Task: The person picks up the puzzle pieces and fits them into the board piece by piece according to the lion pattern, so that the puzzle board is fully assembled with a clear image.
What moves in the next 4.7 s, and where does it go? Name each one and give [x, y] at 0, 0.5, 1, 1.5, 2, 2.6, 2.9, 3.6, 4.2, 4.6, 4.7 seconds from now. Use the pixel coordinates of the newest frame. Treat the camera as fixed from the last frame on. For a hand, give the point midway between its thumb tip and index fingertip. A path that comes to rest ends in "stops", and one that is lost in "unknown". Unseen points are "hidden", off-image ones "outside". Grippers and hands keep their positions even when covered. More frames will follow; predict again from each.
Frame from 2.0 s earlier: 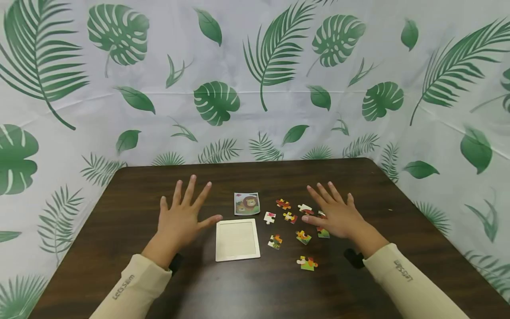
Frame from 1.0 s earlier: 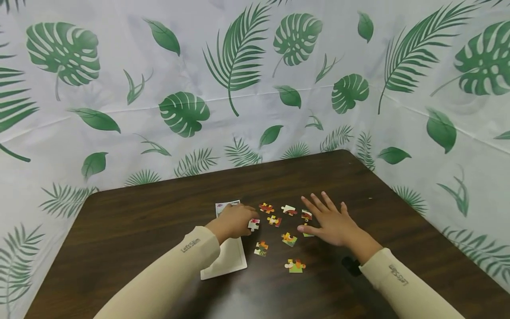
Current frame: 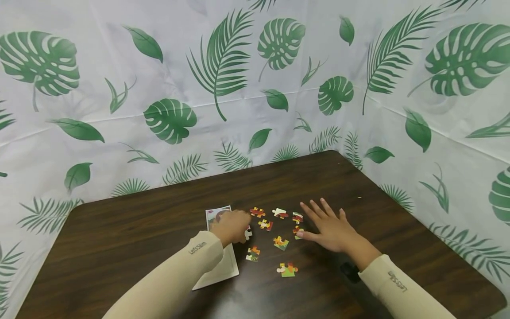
square cream puzzle board: [218, 266] [218, 266] [218, 266] [213, 259] [214, 258] [214, 258] [215, 257] [217, 257] stops
white puzzle piece with pink mark: [247, 232] [205, 240] [198, 248] [198, 249] hidden hidden hidden [203, 248] stops
left hand: [245, 233] [206, 244] [199, 252] [199, 253] [210, 262] [209, 266] [210, 267] [200, 257] [210, 260] [209, 262] [209, 264]

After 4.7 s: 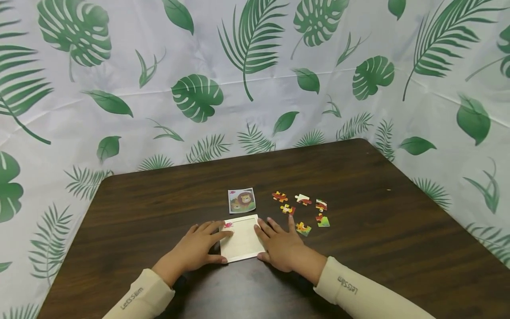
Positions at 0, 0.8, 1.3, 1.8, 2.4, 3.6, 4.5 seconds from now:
white and red-brown puzzle piece: [303, 199] [303, 199] [300, 197] [299, 198] [295, 199] [235, 228] [234, 229]

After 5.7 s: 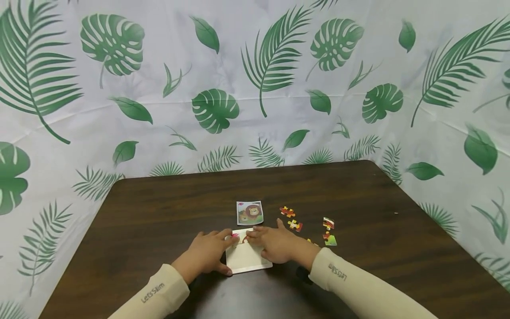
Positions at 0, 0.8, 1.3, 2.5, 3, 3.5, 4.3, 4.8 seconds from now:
red-brown puzzle piece with white and green edge: [328, 223] [328, 223] [327, 221] [328, 222] [327, 221] [296, 217] [258, 236] [257, 236]
left hand: [238, 255] [240, 257] [241, 254] [244, 256] [244, 255] [243, 256] [251, 260] [253, 258]
right hand: [256, 246] [290, 224] [323, 216] [331, 221] [330, 221] [301, 216] [259, 231] [259, 231]

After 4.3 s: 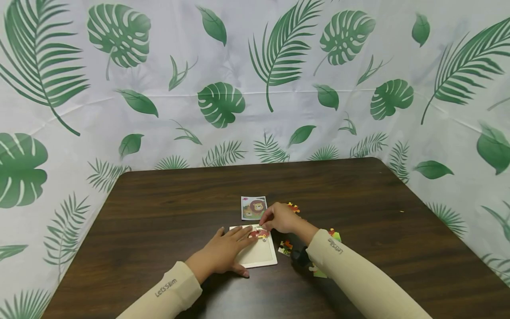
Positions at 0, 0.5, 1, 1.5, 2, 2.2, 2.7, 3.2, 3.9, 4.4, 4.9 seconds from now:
right hand: [264, 227] [263, 227] [264, 228] [262, 233] [265, 235] [266, 234] [271, 243] [269, 245] [264, 252] [263, 248] [296, 220]

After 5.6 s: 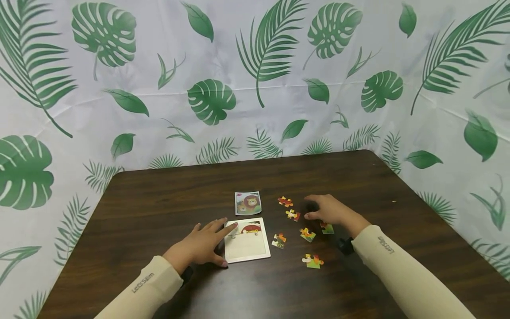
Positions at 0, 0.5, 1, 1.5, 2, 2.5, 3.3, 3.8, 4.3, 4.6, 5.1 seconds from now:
orange and green puzzle piece: [308, 235] [308, 235] [308, 235] [308, 235] [308, 235] [308, 235] [306, 233] [304, 233] [249, 245] [235, 244] [234, 245]
right hand: [306, 206] [288, 203] [293, 203] [300, 210] [310, 219] [295, 235] [306, 233] [301, 233] [248, 245] [234, 248] [233, 248]

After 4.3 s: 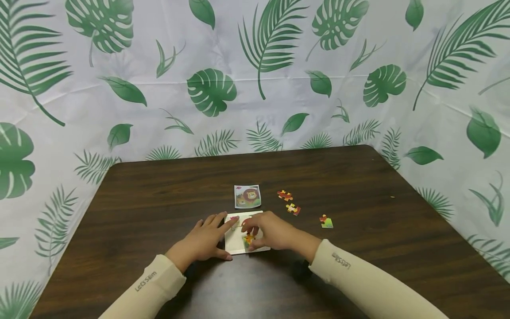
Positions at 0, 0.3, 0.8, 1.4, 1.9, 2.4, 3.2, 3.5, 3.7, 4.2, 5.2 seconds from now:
orange and green puzzle piece: [249, 240] [235, 239] [234, 239] [235, 241] [235, 243] stops
green, orange and cream puzzle piece: [312, 255] [312, 255] [312, 255] [312, 255] [312, 255] [312, 255] [311, 254] [310, 255] [306, 251] [254, 244] [250, 243]
left hand: [238, 237] [233, 236] [232, 237] [232, 238] [234, 243] [236, 253] [238, 255] [238, 254] [238, 254] [240, 260] [243, 257]
right hand: [248, 240] [235, 243] [233, 242] [236, 242] [253, 222] [313, 219] [313, 255] [313, 256] [308, 252] [257, 245] [254, 245]

